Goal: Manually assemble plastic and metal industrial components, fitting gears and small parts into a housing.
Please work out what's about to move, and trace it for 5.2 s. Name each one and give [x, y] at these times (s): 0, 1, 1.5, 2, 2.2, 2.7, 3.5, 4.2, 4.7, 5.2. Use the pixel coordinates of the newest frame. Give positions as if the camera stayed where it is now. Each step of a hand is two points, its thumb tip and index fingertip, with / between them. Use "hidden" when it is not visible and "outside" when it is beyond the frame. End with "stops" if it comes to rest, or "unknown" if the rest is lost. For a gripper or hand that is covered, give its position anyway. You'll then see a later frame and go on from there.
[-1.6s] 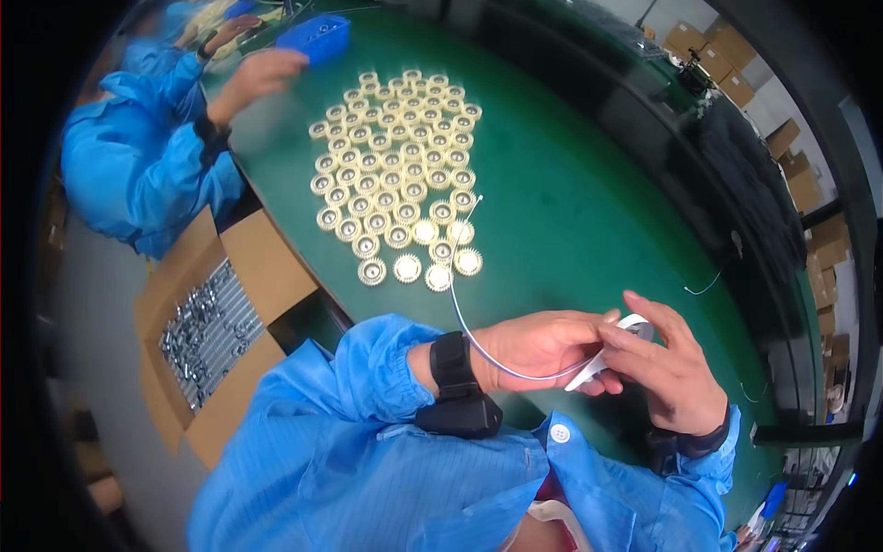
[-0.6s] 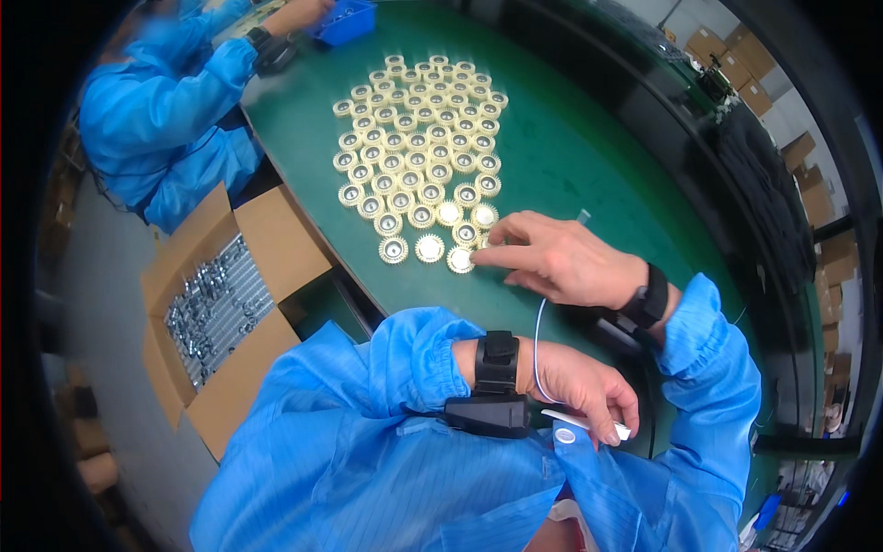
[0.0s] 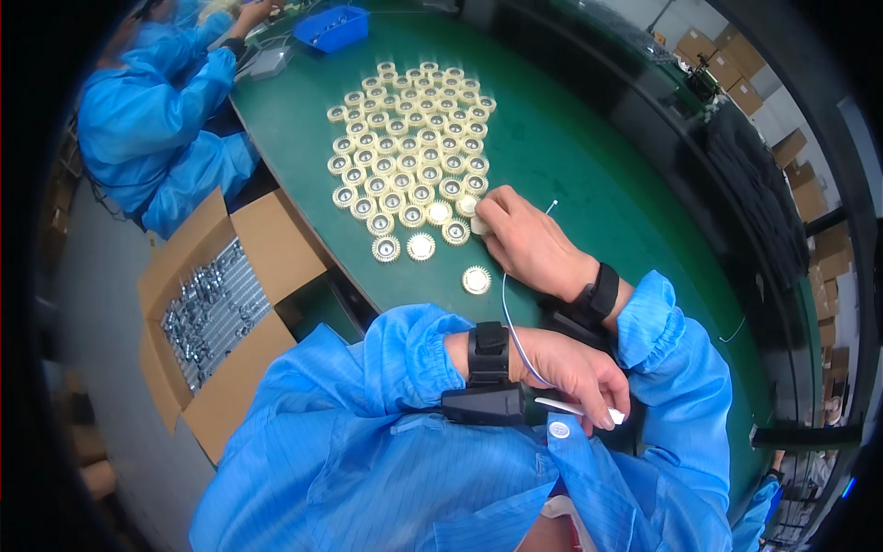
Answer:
white plastic housing with wire: [590, 411] [645, 294] [664, 310] [673, 308] [671, 308] [655, 301] [718, 272] [750, 255] stops
white plastic housing with wire: hidden hidden [563, 56] [563, 56] [563, 56] [563, 56] [563, 56] [563, 56] [563, 56] [621, 69]
cream plastic gear: [480, 224] [680, 279] [640, 307] [643, 317] [642, 321] hidden hidden hidden hidden hidden
cream plastic gear: [476, 280] [476, 280] [476, 280] [476, 280] [476, 280] [476, 280] [476, 280] [598, 200] hidden hidden
left hand: [606, 431]/[618, 425] [618, 272]/[635, 256] [624, 306]/[635, 271] [628, 330]/[643, 281] [628, 338]/[645, 285] [633, 308]/[639, 277] [633, 326]/[641, 336] [622, 310]/[627, 333] [600, 300]/[604, 322] [587, 273]/[598, 294]
right hand: [485, 239]/[486, 215] [685, 295]/[685, 254] [641, 323]/[647, 290] [636, 336]/[649, 298] [636, 341]/[651, 302] [609, 326]/[658, 263] [720, 230]/[738, 211] [607, 201]/[595, 192] [571, 104]/[573, 84] [619, 116]/[619, 114]

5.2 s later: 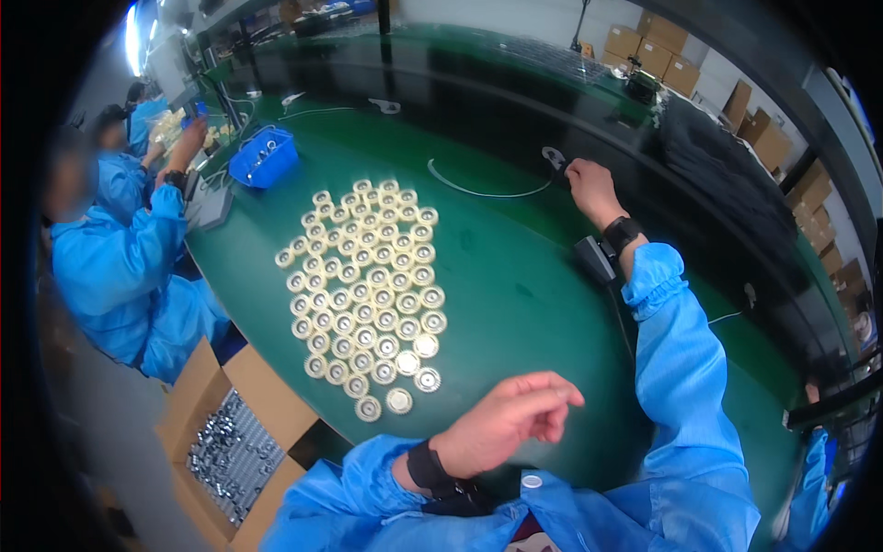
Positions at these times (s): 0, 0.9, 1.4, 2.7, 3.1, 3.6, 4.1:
white plastic housing with wire: [553, 157] [698, 287] [617, 412] [615, 419] [610, 417] [606, 417] [605, 422]
cream plastic gear: hidden hidden [654, 408] [634, 407] [625, 389] [623, 389] [632, 404]
left hand: [566, 390]/[581, 404] [508, 336]/[505, 305] [562, 363]/[580, 330] [589, 388]/[616, 376] [583, 383]/[610, 375] [584, 387]/[607, 377] [595, 397]/[615, 388]
right hand: [572, 171]/[570, 167] [625, 276]/[623, 253] [647, 386]/[638, 350] [627, 405]/[633, 375] [629, 395]/[636, 361] [620, 415]/[623, 402] [631, 416]/[635, 387]

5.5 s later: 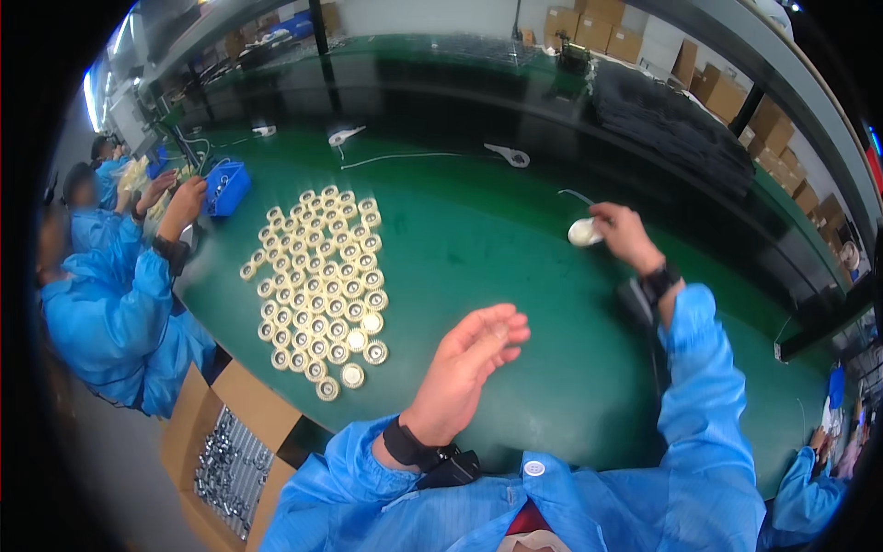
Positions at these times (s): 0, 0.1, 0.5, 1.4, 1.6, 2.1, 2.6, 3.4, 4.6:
white plastic housing with wire: [590, 230] [600, 188] [610, 198] stops
white plastic housing with wire: [510, 156] [510, 156] [505, 153] [488, 398] [524, 414] [489, 383] [466, 355] [492, 365] [640, 261]
white plastic housing with wire: [342, 137] [342, 137] [342, 137] [342, 137] [342, 137] [342, 137] [342, 137] [342, 137] [511, 178]
cream plastic gear: [581, 233] [601, 198] hidden hidden hidden hidden hidden hidden hidden
cream plastic gear: [371, 243] [371, 243] [371, 243] [371, 243] [371, 243] [413, 229] [557, 299] [524, 325] hidden
left hand: [500, 327]/[513, 308] [503, 335]/[519, 322] [495, 341]/[512, 331] [532, 385]/[575, 344] [547, 430]/[589, 380] [537, 389]/[572, 348] [476, 308]/[511, 293] [500, 331]/[522, 306] [475, 327]/[495, 315]
right hand: [593, 226]/[587, 213] [608, 200]/[610, 186] [513, 174]/[516, 159] [528, 261]/[491, 259] [406, 242]/[380, 229] [422, 237]/[417, 221] [567, 307]/[548, 284] [536, 336]/[527, 297] [538, 189]/[530, 163]

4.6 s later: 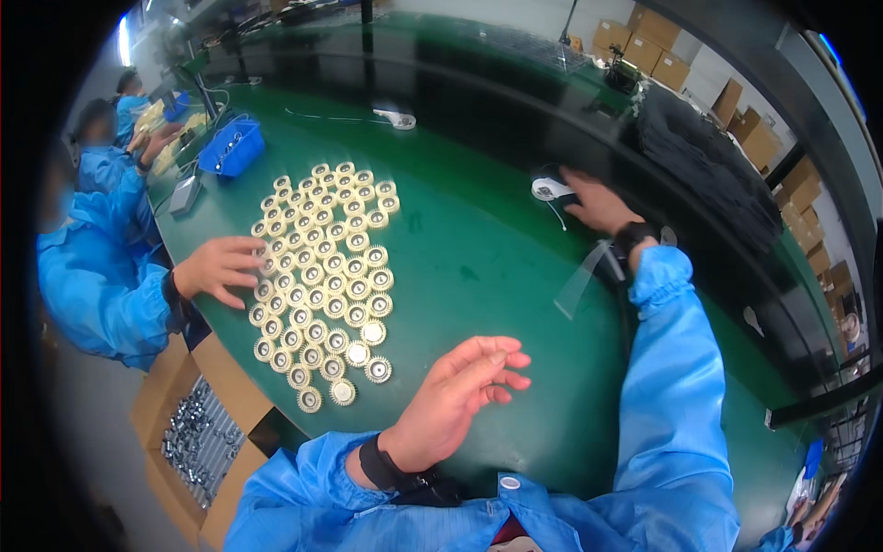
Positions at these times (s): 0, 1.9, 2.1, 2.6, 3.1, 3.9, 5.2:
white plastic housing with wire: [550, 189] [512, 395] [517, 383] [522, 395] [520, 365] hidden [667, 296]
white plastic housing with wire: [397, 120] [397, 120] [397, 120] [397, 120] [397, 120] [544, 185] [495, 448]
cream plastic gear: [389, 204] [560, 344] [561, 365] [535, 380] hidden hidden hidden
left hand: [494, 357]/[516, 345] [495, 373]/[547, 326] [495, 359]/[523, 324] [510, 370]/[530, 335] [508, 356]/[527, 317] [509, 362]/[530, 353] [530, 438]/[578, 370]
right hand: [574, 206]/[571, 177] [568, 356]/[558, 301] [570, 374]/[563, 321] [538, 392]/[542, 351] [521, 390]/[537, 304] [548, 206]/[549, 178] [402, 198]/[405, 178]

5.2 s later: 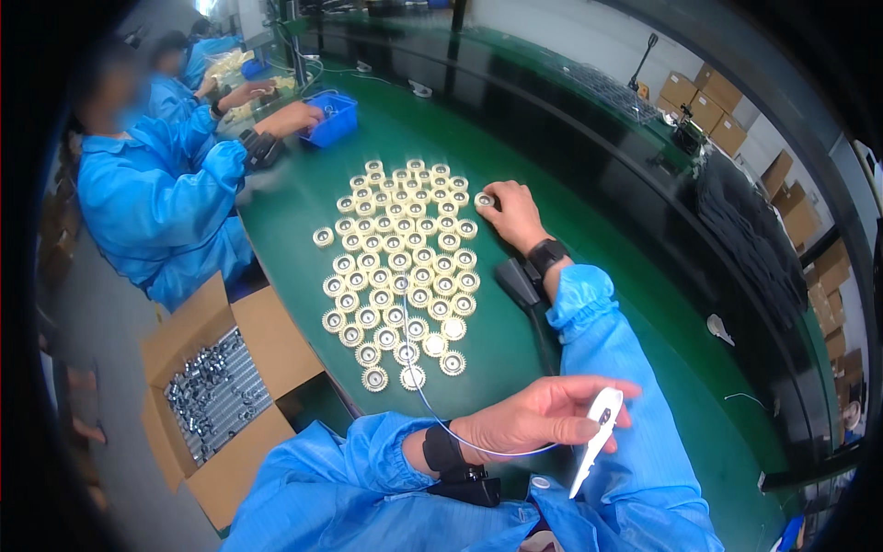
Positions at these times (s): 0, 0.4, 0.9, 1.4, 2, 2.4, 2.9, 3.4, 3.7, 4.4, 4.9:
white plastic housing with wire: [599, 425] [580, 366] [597, 399] [598, 399] [599, 400] [592, 404] [593, 411] [606, 414] [606, 396] [676, 350] [717, 318]
cream plastic gear: [486, 201] [613, 345] [621, 401] [621, 405] [624, 404] [618, 400] [617, 405] [612, 414] [613, 393] hidden hidden
left hand: [598, 433]/[634, 386] [567, 356]/[602, 324] [591, 391]/[608, 361] [598, 413]/[610, 366] [602, 422]/[614, 364] [593, 390]/[609, 376] [594, 389]/[613, 388] [604, 400]/[614, 394] [601, 398]/[614, 376] [575, 360]/[589, 356] [580, 397]/[596, 385]
right hand: [486, 208]/[491, 190] [604, 366]/[592, 320] [605, 418]/[626, 378] [604, 424]/[623, 388] [605, 424]/[624, 389] [603, 418]/[623, 385] [603, 423]/[624, 390] [601, 434]/[624, 398] [604, 429]/[646, 347] [705, 289]/[710, 270] [563, 175]/[580, 152]

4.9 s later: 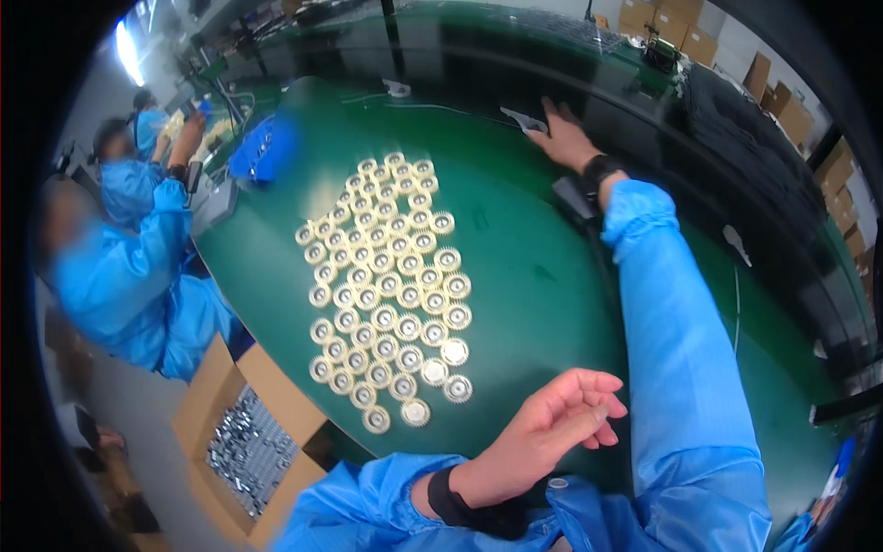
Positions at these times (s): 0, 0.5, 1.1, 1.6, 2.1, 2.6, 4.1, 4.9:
white plastic housing with wire: [527, 123] [599, 261] [626, 512] [602, 533] [597, 516] [648, 537] [702, 278] [737, 235]
cream plastic gear: [457, 286] [457, 286] [457, 286] [453, 288] [523, 310] [656, 371] hidden hidden
left hand: [602, 411]/[619, 387] [563, 361]/[611, 364] [624, 495]/[677, 431] [609, 523]/[668, 461] [594, 454]/[644, 383] [583, 438]/[637, 373] [611, 381]/[627, 350] [598, 402]/[612, 388]
right hand: [532, 132]/[544, 101] [630, 281]/[595, 211] [640, 340]/[608, 293] [478, 325]/[467, 313] [530, 325]/[530, 302] [662, 389]/[640, 339] [679, 269]/[680, 241] [571, 167]/[575, 146]

